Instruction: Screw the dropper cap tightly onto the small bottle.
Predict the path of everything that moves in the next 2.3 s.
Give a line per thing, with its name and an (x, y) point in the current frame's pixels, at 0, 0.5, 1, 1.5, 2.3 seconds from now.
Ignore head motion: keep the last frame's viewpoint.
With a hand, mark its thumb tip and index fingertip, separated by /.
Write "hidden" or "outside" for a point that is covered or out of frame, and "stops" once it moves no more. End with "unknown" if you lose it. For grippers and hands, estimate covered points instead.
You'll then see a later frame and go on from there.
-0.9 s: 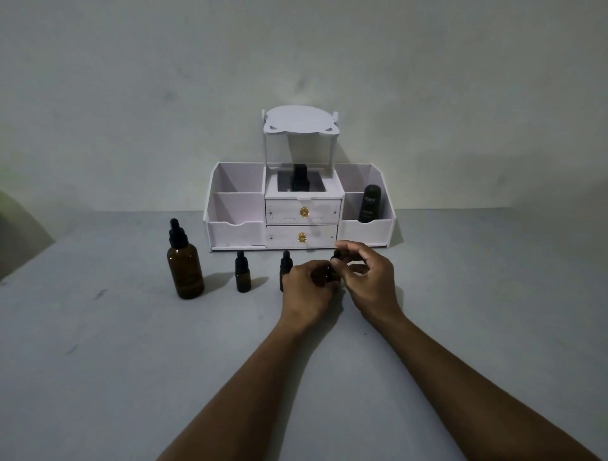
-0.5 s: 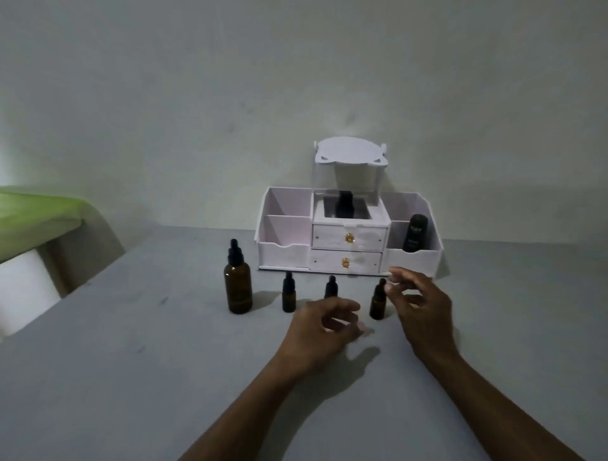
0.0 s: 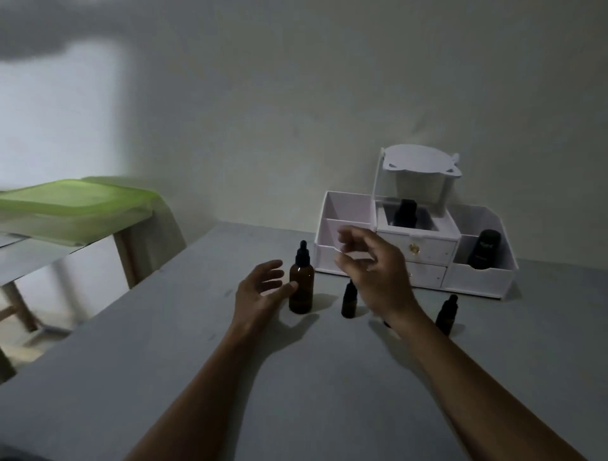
left hand: (297, 282)/(284, 261) (299, 296)/(293, 271) stops
right hand: (339, 252)/(340, 230) (292, 255)/(299, 238) (299, 252)/(299, 233) (298, 256)/(298, 240) (300, 257)/(299, 241)

